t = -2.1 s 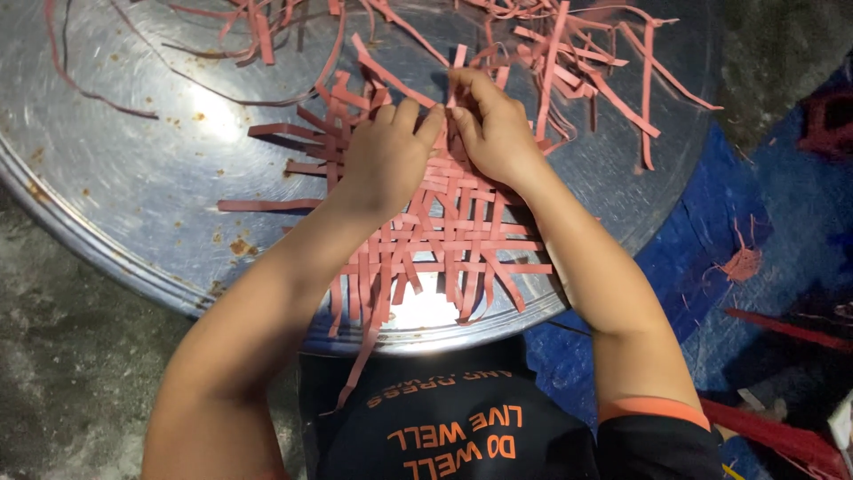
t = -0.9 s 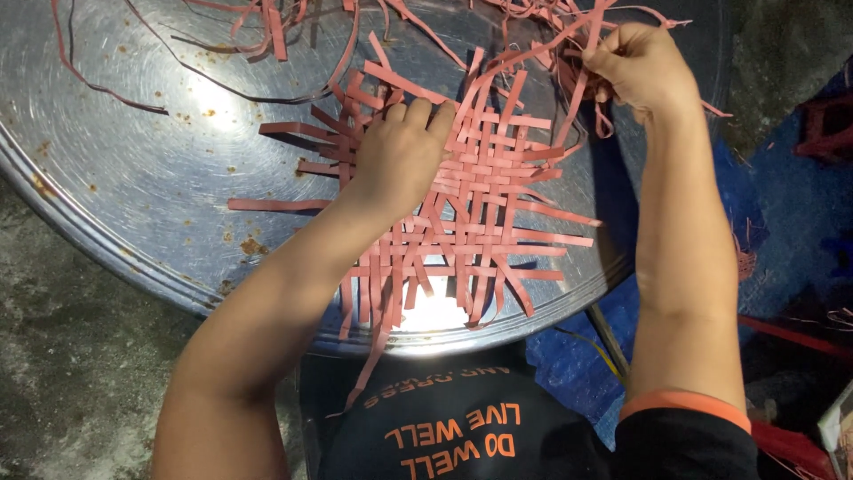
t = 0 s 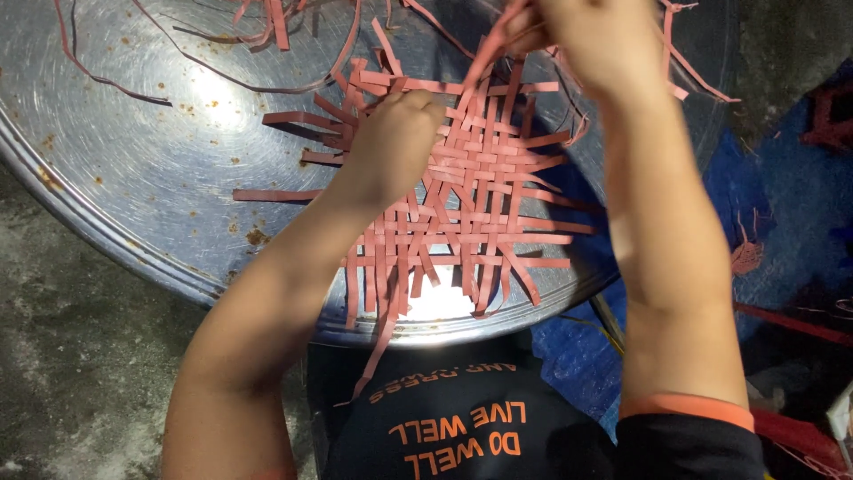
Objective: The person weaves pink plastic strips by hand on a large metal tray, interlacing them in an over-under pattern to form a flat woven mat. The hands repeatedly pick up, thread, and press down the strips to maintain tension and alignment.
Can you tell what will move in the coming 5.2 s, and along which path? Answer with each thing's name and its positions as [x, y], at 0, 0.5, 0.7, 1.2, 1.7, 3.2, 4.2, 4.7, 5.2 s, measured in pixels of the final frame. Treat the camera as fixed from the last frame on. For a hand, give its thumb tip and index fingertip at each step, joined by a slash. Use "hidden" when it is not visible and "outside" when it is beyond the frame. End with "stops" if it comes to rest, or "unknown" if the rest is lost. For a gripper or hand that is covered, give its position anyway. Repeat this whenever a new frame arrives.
long pink plastic strip: [489, 51] [465, 55] [459, 58] [463, 63] [458, 70] [493, 34] [480, 45] stops
left hand: [386, 140]/[416, 144] [426, 145]/[439, 124] [418, 143]/[437, 126] [443, 126]/[425, 138] [443, 131]/[435, 131] [442, 123]/[427, 136] [435, 118]/[431, 132] [437, 114]/[434, 130] [433, 153]/[433, 135]
right hand: outside/[511, 11] outside/[483, 28] [481, 8]/[474, 14] [492, 49]/[478, 50] [465, 49]/[482, 5] [457, 98]/[444, 106] [461, 111]/[456, 110] [464, 115]/[458, 114] [465, 124]/[446, 124]

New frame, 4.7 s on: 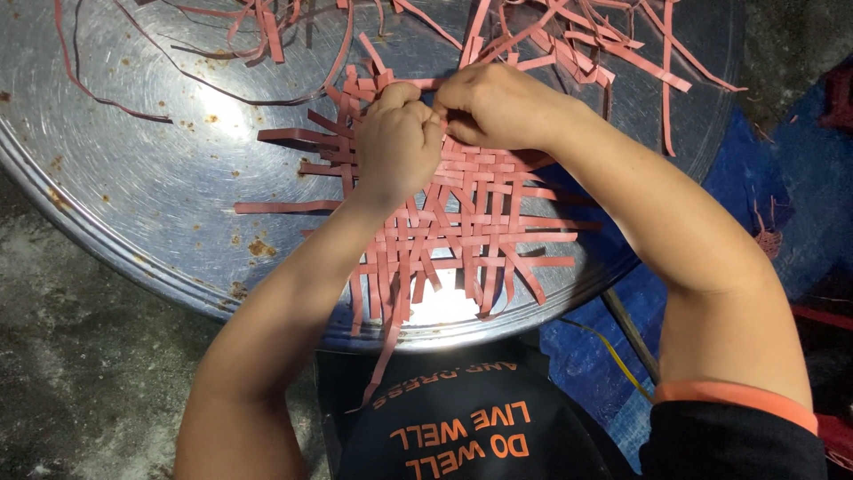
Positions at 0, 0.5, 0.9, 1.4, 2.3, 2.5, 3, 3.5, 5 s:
short pink plastic strip: [433, 84] [433, 84] [433, 84] [433, 84] [433, 84] [405, 75] [406, 75] [422, 88] [422, 88]
left hand: [427, 118]/[426, 134] [424, 158]/[424, 140] [434, 162]/[429, 147] [427, 167]/[413, 154] [430, 167]/[412, 153] [433, 167]/[411, 153] [432, 167]/[413, 152] [430, 165]/[412, 153] [432, 170]/[414, 163]
right hand: [453, 118]/[447, 118] [457, 127]/[437, 128] [455, 128]/[434, 129] [449, 135]/[431, 124] [454, 133]/[447, 140] [459, 135]/[440, 143] [456, 137]/[455, 140] [448, 130]/[447, 138] [481, 13]/[489, 32]

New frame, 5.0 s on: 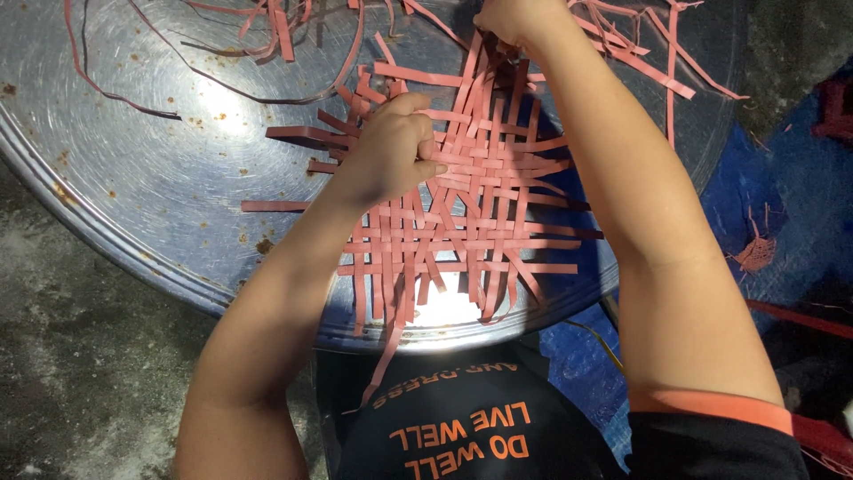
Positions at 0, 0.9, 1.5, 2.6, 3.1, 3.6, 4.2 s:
short pink plastic strip: [460, 81] [460, 81] [460, 81] [460, 81] [460, 79] [467, 77] [471, 97]
long pink plastic strip: [472, 56] [462, 52] [445, 59] [454, 59] [463, 55] stops
left hand: [438, 170]/[420, 163] [438, 171]/[423, 148] [440, 165]/[446, 141] [434, 166]/[438, 150] [439, 165]/[438, 154] [457, 131]/[443, 80] [455, 131]/[440, 92]
right hand: [487, 16]/[495, 35] [461, 73]/[462, 75] [451, 135]/[441, 95] [441, 92]/[449, 102] [525, 49]/[536, 55] [543, 70]/[537, 70] [534, 83]/[549, 102]

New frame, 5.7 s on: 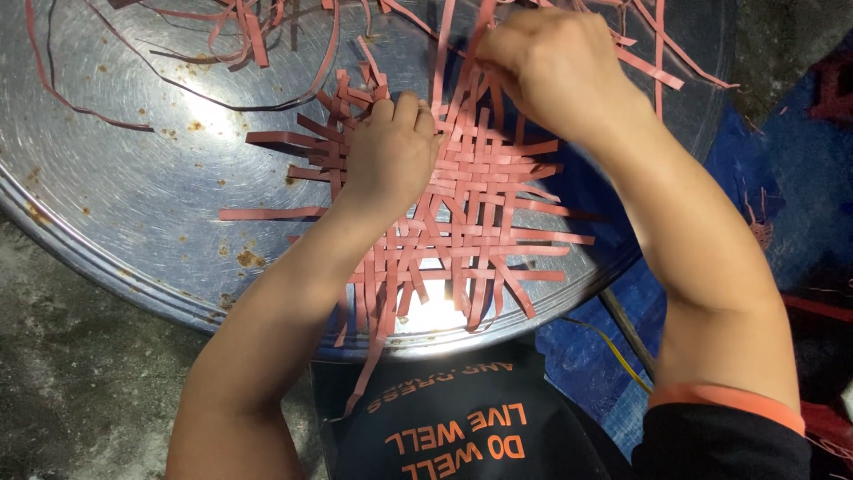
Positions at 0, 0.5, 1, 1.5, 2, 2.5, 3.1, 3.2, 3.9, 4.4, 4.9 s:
short pink plastic strip: [449, 109] [449, 109] [449, 109] [449, 109] [452, 110] [451, 109] [452, 110] [451, 111] [454, 126] [451, 116] [403, 101]
left hand: [433, 131]/[420, 108] [432, 133]/[421, 110] [429, 128]/[418, 107] [430, 128]/[423, 106] [436, 132]/[423, 110] [429, 129]/[422, 111] [434, 131]/[425, 112] [436, 132]/[424, 112] [436, 132]/[420, 132] [437, 128]/[423, 98] [347, 71]/[350, 98]
right hand: [493, 56]/[481, 55] [484, 64]/[453, 53] [495, 56]/[486, 51] [517, 80]/[522, 75] [511, 110]/[511, 108] [524, 101]/[517, 107] [523, 108]/[522, 103] [522, 120]/[522, 113] [521, 148]/[508, 138] [517, 120]/[506, 117] [425, 97]/[432, 83]

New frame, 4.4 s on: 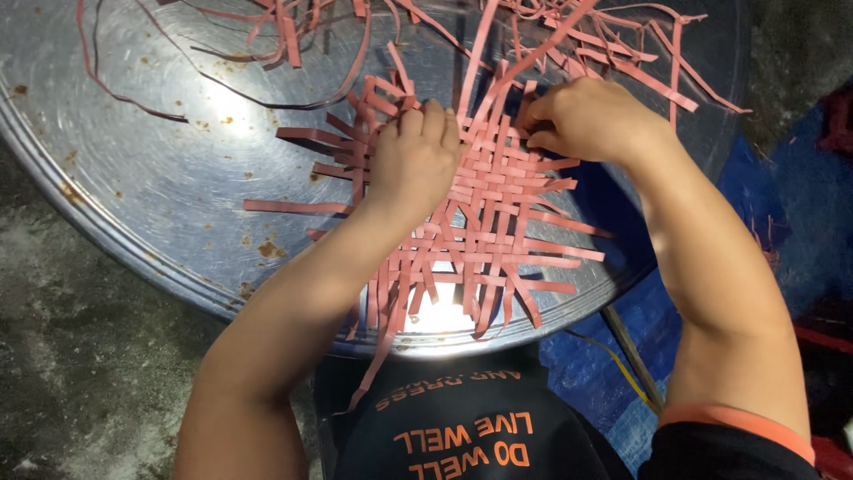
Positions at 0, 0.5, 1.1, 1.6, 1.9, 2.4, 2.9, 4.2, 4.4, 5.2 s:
short pink plastic strip: [473, 129] [436, 113] [451, 106] [465, 101] stops
long pink plastic strip: [475, 60] [475, 60] [475, 60] [471, 60] [475, 58] [472, 58] [472, 58] [472, 58] [472, 58] [441, 54]
thin pink plastic strip: hidden hidden hidden hidden hidden hidden hidden [764, 40] [553, 66] hidden
left hand: [457, 140]/[445, 111] [378, 81]/[379, 107] [390, 118]/[383, 116] [367, 105]/[377, 122] [394, 123]/[408, 132] [400, 117]/[387, 104] [416, 97]/[394, 105] [382, 129]/[394, 136] [375, 177]/[392, 181] [384, 191]/[418, 142]
right hand: [534, 137]/[524, 133] [449, 109]/[456, 97] [419, 120]/[425, 103] [471, 64]/[472, 67] [480, 89]/[476, 88] [433, 114]/[432, 105] [614, 20]/[612, 40] [743, 59]/[753, 54] [589, 21]/[595, 31] [444, 30]/[460, 59]

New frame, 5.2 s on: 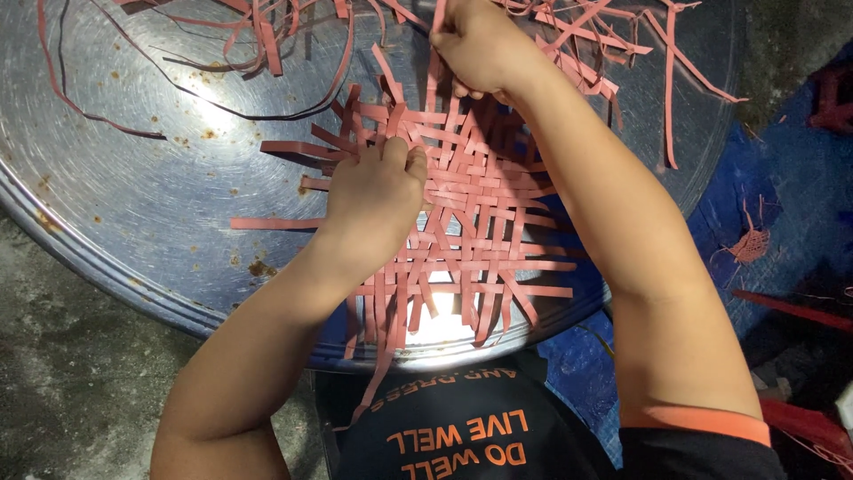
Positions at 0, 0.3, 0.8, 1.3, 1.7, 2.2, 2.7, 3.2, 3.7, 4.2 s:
short pink plastic strip: [456, 119] [456, 119] [456, 119] [456, 119] [456, 119] [456, 119] [456, 119] [456, 119] [483, 145] [476, 151]
long pink plastic strip: [435, 57] [429, 58] [435, 61] [438, 60] [442, 58] [448, 58] [481, 66] stops
thin pink plastic strip: hidden hidden hidden hidden hidden hidden [486, 12] [535, 92] [515, 115] [503, 126]
left hand: [381, 201]/[414, 150] [385, 189]/[419, 141] [396, 172]/[420, 135] [399, 170]/[420, 133] [405, 174]/[421, 136] [400, 170]/[420, 135] [411, 178]/[422, 139] [450, 174]/[422, 132] [463, 184]/[435, 120] [460, 184]/[432, 139]
right hand: [437, 32]/[455, 62] [431, 48]/[442, 72] [434, 51]/[452, 76] [436, 59]/[458, 83] [448, 65]/[455, 66] [450, 50]/[456, 43] [533, 41]/[522, 47] [551, 117]/[558, 129] [541, 151]/[533, 147] [535, 154]/[531, 156]

